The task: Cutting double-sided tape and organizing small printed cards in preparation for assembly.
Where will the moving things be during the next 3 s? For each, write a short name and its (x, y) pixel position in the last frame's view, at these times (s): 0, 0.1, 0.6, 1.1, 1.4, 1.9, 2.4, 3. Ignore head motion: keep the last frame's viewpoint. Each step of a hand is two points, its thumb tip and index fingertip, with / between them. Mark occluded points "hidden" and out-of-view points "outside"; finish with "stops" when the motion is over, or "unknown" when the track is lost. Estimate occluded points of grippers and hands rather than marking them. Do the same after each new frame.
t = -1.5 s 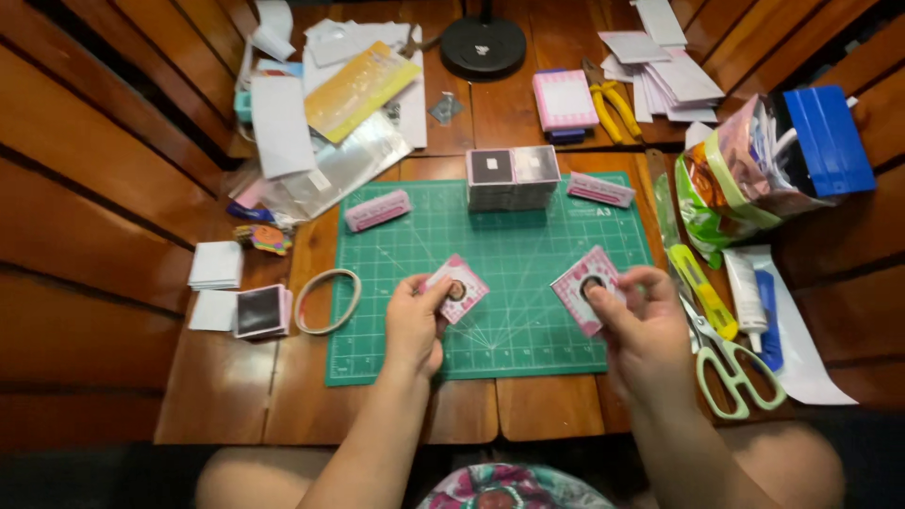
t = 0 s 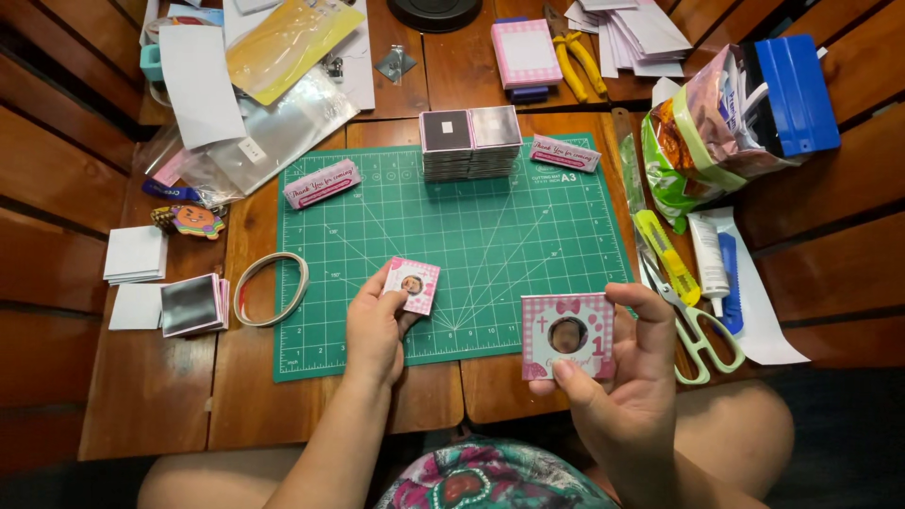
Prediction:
small pink photo card: (412, 286) (411, 284) (376, 277) (402, 203) (451, 125) (456, 123) stops
small pink photo card: (567, 336) (567, 337) (577, 265) (560, 214) (523, 125) (484, 127) stops
left hand: (406, 294)/(395, 261) (404, 292)/(394, 261) (385, 280)/(379, 263) (447, 232)/(411, 178) (452, 164)/(442, 107) (453, 159)/(447, 110) (457, 139)/(450, 110) (453, 125)/(451, 112)
right hand: (561, 364)/(611, 297) (560, 365)/(609, 296) (599, 259)/(596, 251) (595, 190)/(557, 160) (501, 170)/(503, 85) (472, 166)/(468, 105) (473, 162)/(468, 107) (478, 161)/(473, 110)

